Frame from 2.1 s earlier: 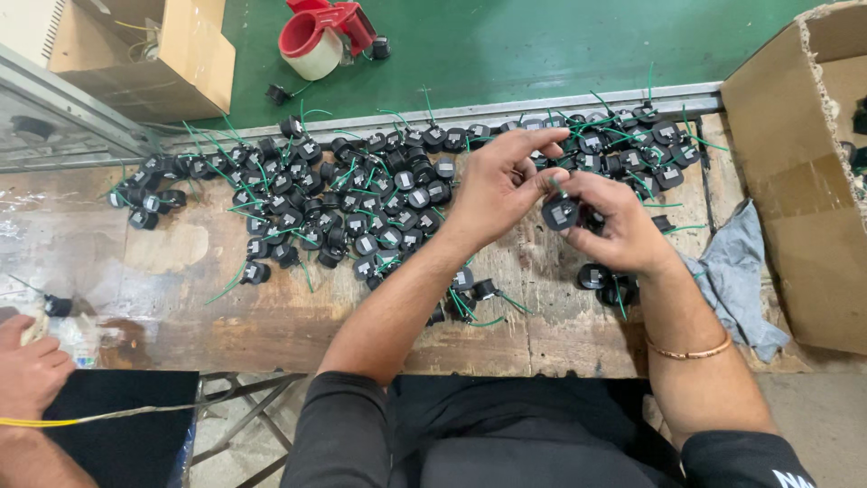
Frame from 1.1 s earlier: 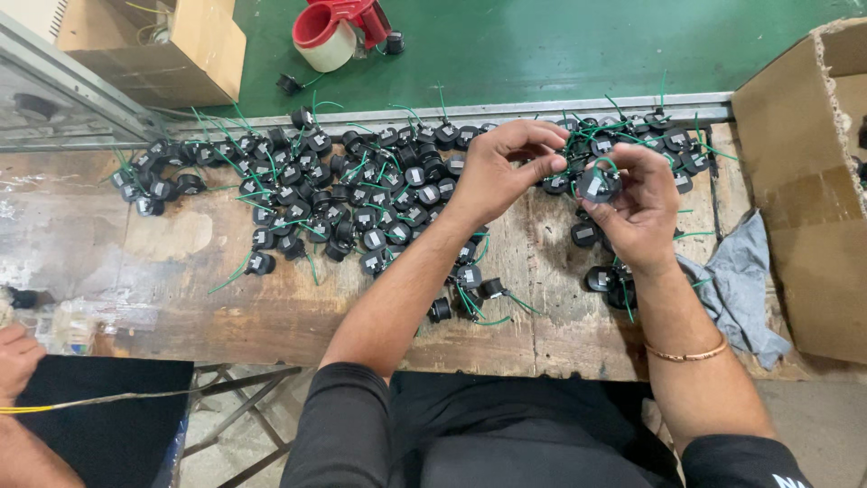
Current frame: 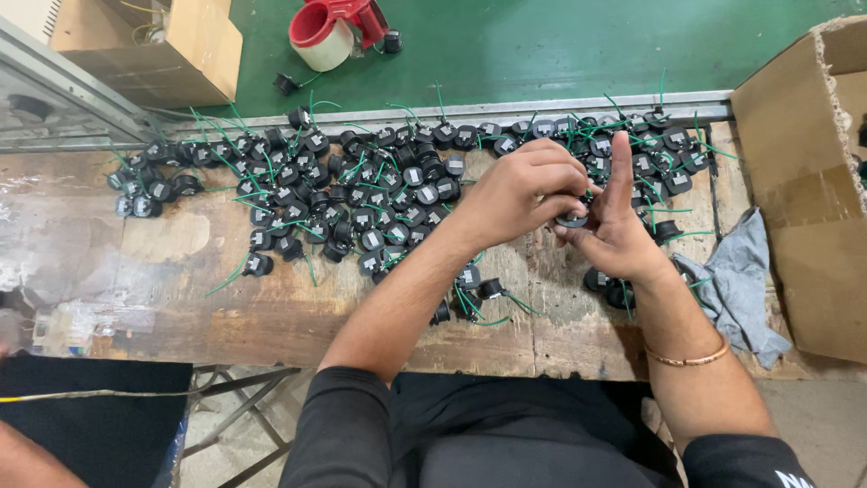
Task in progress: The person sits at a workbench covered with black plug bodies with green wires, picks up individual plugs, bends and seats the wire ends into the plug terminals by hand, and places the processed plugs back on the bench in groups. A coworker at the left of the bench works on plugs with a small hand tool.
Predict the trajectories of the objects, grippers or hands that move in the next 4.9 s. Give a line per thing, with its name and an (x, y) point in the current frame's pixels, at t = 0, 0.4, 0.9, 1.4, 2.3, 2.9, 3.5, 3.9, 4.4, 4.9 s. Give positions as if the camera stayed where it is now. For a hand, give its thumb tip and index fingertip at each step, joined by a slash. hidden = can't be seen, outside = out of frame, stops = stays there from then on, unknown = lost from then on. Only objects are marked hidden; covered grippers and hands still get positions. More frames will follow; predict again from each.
black plug with green wire: (572, 217) (580, 217) (566, 220) (571, 211) (586, 198) (598, 187) (598, 196) (594, 203) (582, 208) (590, 211)
black plug with green wire: hidden hidden hidden hidden hidden hidden (531, 188) (531, 188) (562, 206) (564, 207)
left hand: (577, 209)/(579, 188) (581, 204)/(592, 187) (555, 227)/(567, 187) (570, 203)/(574, 185) (544, 161)/(552, 149) (573, 185)/(581, 169) (549, 156)/(527, 124) (532, 152)/(537, 126) (571, 175)/(591, 156) (585, 194)/(569, 176)
right hand: (564, 229)/(626, 140) (566, 234)/(635, 152) (559, 239)/(609, 157) (562, 222)/(607, 147) (560, 217)/(570, 159) (569, 205)/(577, 185) (568, 205)/(584, 178) (566, 202)/(567, 178) (547, 227)/(556, 183) (552, 221)/(573, 190)

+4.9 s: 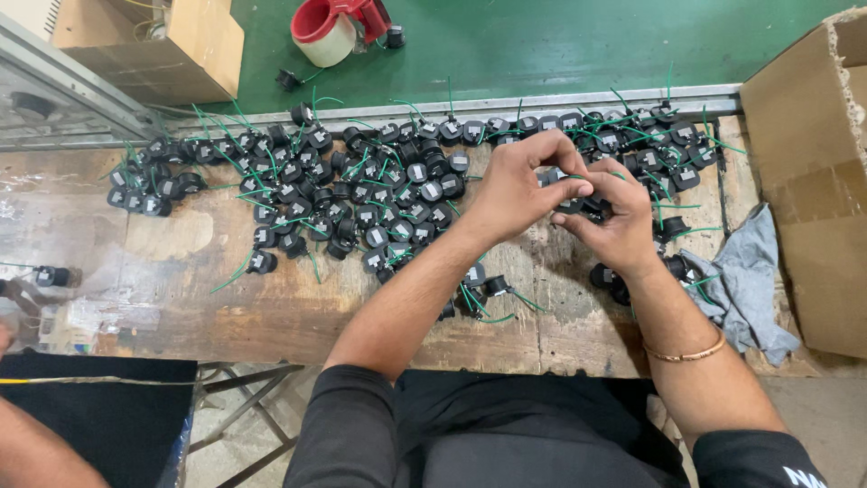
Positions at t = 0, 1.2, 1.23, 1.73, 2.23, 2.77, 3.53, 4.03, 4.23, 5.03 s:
black plug with green wire: (595, 207) (603, 216) (598, 219) (616, 212) (644, 210) hidden hidden hidden hidden hidden
black plug with green wire: (569, 203) (574, 205) (573, 206) (599, 189) (621, 185) hidden hidden hidden hidden hidden
black plug with green wire: hidden hidden hidden hidden hidden hidden (513, 155) (513, 155) (513, 155) (585, 191)
left hand: (590, 190)/(574, 172) (581, 182)/(589, 166) (583, 185)/(591, 168) (591, 198)/(589, 180) (591, 176)/(564, 159) (546, 127)/(529, 106) (495, 152)/(497, 159) (486, 155)/(491, 152) (482, 155)/(485, 148) (578, 176)/(592, 130)
right hand: (557, 217)/(578, 186) (565, 221)/(573, 168) (560, 225)/(569, 173) (567, 210)/(589, 179) (603, 194)/(621, 167) (799, 49)/(850, 5) (613, 166)/(617, 145) (608, 175)/(607, 158) (608, 175)/(606, 157) (569, 211)/(581, 149)

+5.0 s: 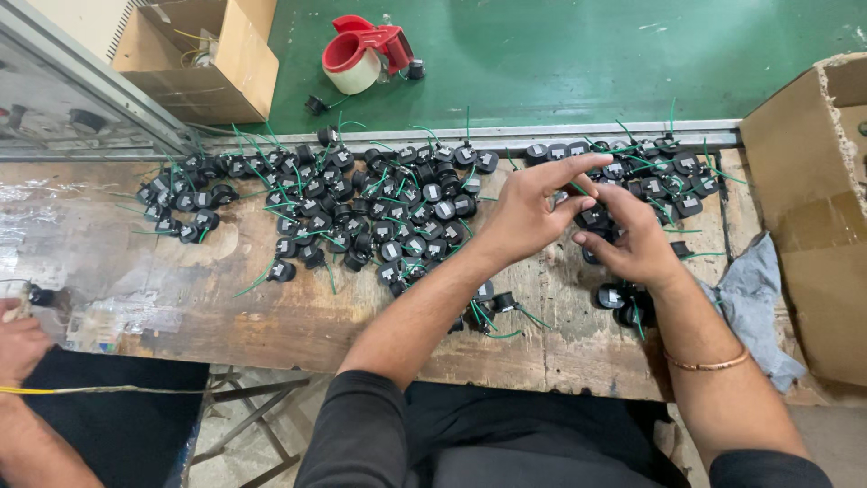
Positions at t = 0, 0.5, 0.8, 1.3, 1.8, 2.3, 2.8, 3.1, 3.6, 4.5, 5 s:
black plug with green wire: (592, 216) (606, 209) (591, 224) (608, 209) (617, 201) (585, 226) (609, 209) (599, 221) (657, 191) (647, 200) hidden
black plug with green wire: (567, 201) (567, 201) (567, 201) (567, 201) (567, 201) (567, 201) (567, 201) (567, 201) (553, 209) (532, 222) (589, 227)
left hand: (585, 201)/(599, 158) (589, 201)/(601, 190) (595, 207)/(581, 197) (551, 197)/(540, 154) (544, 200)/(539, 173) (591, 205)/(582, 179) (595, 215)/(595, 199) (596, 209)/(585, 193) (560, 235)/(576, 200) (538, 198)/(545, 188) (589, 200)/(589, 176)
right hand: (576, 235)/(589, 176) (576, 222)/(589, 181) (569, 231)/(582, 197) (589, 212)/(602, 184) (593, 205)/(607, 171) (571, 236)/(586, 189) (588, 222)/(606, 193) (589, 224)/(608, 199) (626, 194)/(668, 153) (612, 199)/(624, 167) (569, 250)/(579, 211)

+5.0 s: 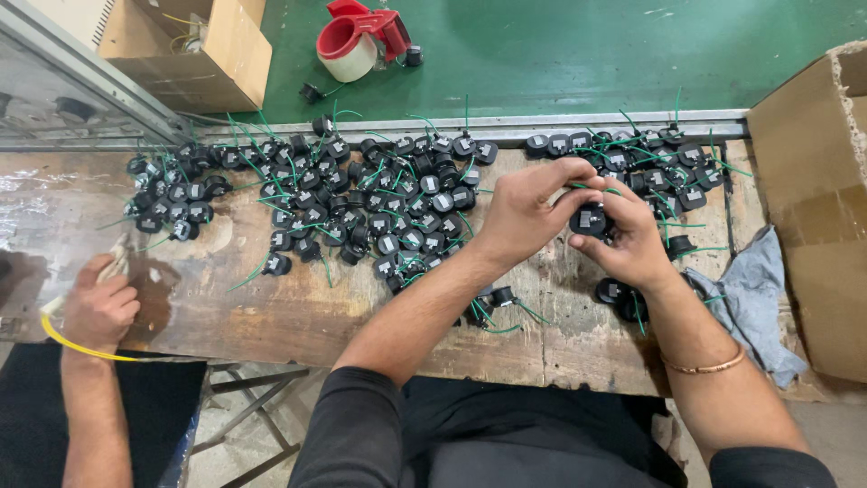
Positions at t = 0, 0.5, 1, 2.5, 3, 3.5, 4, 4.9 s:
black plug with green wire: (589, 220) (599, 216) (660, 208) (604, 253) (623, 241) (633, 232) (617, 249) (659, 211)
black plug with green wire: hidden hidden hidden (569, 239) (588, 225) (602, 209) (584, 229) (629, 188)
left hand: (591, 192)/(591, 168) (599, 211)/(600, 198) (593, 200)/(576, 188) (585, 193)/(601, 174) (598, 207)/(598, 183) (592, 198)/(610, 184) (596, 217)/(585, 198) (524, 220)/(521, 205)
right hand: (569, 242)/(580, 203) (577, 230)/(593, 203) (624, 217)/(652, 187) (566, 263)/(575, 222) (578, 242)/(594, 209) (585, 227)/(611, 197) (569, 239)/(586, 208) (634, 210)/(632, 177)

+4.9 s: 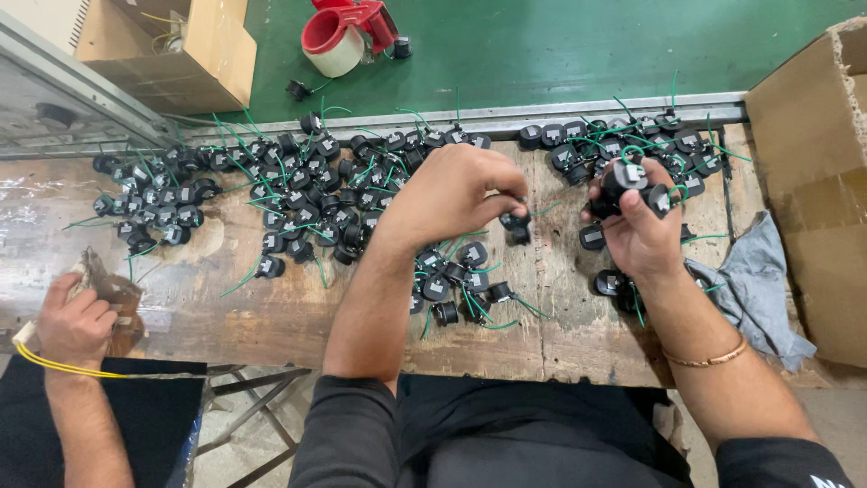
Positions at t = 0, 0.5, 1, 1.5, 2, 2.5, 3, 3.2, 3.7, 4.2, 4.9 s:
black plug with green wire: (657, 199) (615, 214) (640, 201) (636, 209) (643, 207) (641, 211) (638, 216) (643, 218) (646, 218) stops
black plug with green wire: (626, 176) (589, 197) (621, 182) (618, 193) (625, 186) (625, 186) (628, 185) (634, 187) (632, 191) (636, 189) (643, 189)
black plug with green wire: (604, 203) (569, 221) (597, 214) (587, 224) (594, 221) (588, 219) (590, 209) (594, 207) (596, 207) (597, 204) (599, 200)
black plug with green wire: (516, 225) (539, 252) stops
left hand: (520, 213)/(516, 198) (578, 176)/(577, 161) (581, 193)/(602, 175) (596, 207)/(584, 195) (597, 198)/(598, 184) (588, 202)/(598, 184) (584, 192)/(593, 175) (585, 193)/(593, 175) (591, 206)/(600, 179) (598, 228)/(603, 193) (600, 227)/(620, 174)
right hand: (631, 199)/(629, 165) (597, 223)/(575, 174) (624, 201)/(596, 177) (615, 214)/(600, 181) (618, 214)/(600, 173) (610, 224)/(608, 176) (595, 231)/(623, 170) (599, 226)/(624, 174) (607, 222)/(628, 173) stops

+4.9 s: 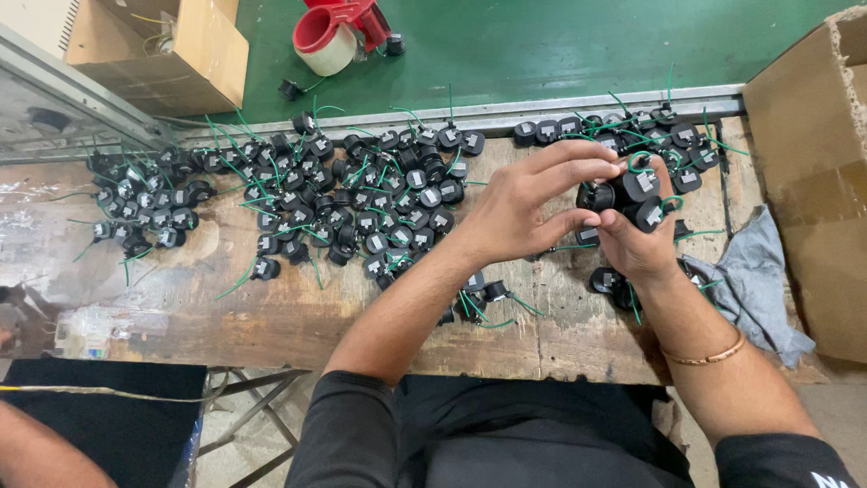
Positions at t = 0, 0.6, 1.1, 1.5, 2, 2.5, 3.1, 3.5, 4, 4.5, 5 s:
black plug with green wire: (648, 214) (667, 194) (713, 155) hidden hidden hidden hidden hidden hidden hidden hidden
black plug with green wire: (639, 184) (628, 193) (681, 167) hidden hidden hidden hidden hidden hidden hidden hidden
black plug with green wire: (595, 197) (619, 215) (668, 192) hidden hidden hidden hidden hidden hidden hidden hidden
black plug with green wire: (535, 250) (535, 250) (546, 245) (542, 239) (567, 196) (599, 214) (586, 227) (573, 219) (581, 207) hidden hidden
black plug with green wire: (471, 142) (471, 142) (471, 142) (471, 142) (471, 142) (471, 142) (471, 142) (471, 142) (482, 158) (566, 231) (578, 222)
left hand: (596, 224)/(615, 170) (568, 213)/(573, 175) (539, 273)/(557, 246) (535, 255)/(541, 247) (560, 186)/(574, 180) (586, 203)/(603, 186) (594, 214)/(568, 185) (463, 177)/(441, 159) (484, 140)/(490, 128) (573, 194)/(584, 180) (587, 222)/(572, 203)
right hand: (608, 216)/(631, 169) (650, 206)/(642, 168) (711, 183)/(698, 144) outside (837, 147)/(861, 85) (578, 228)/(581, 209) (563, 224)/(572, 201) (558, 222)/(560, 198) (558, 219)/(567, 166) (549, 250)/(544, 225) (556, 223)/(567, 200)

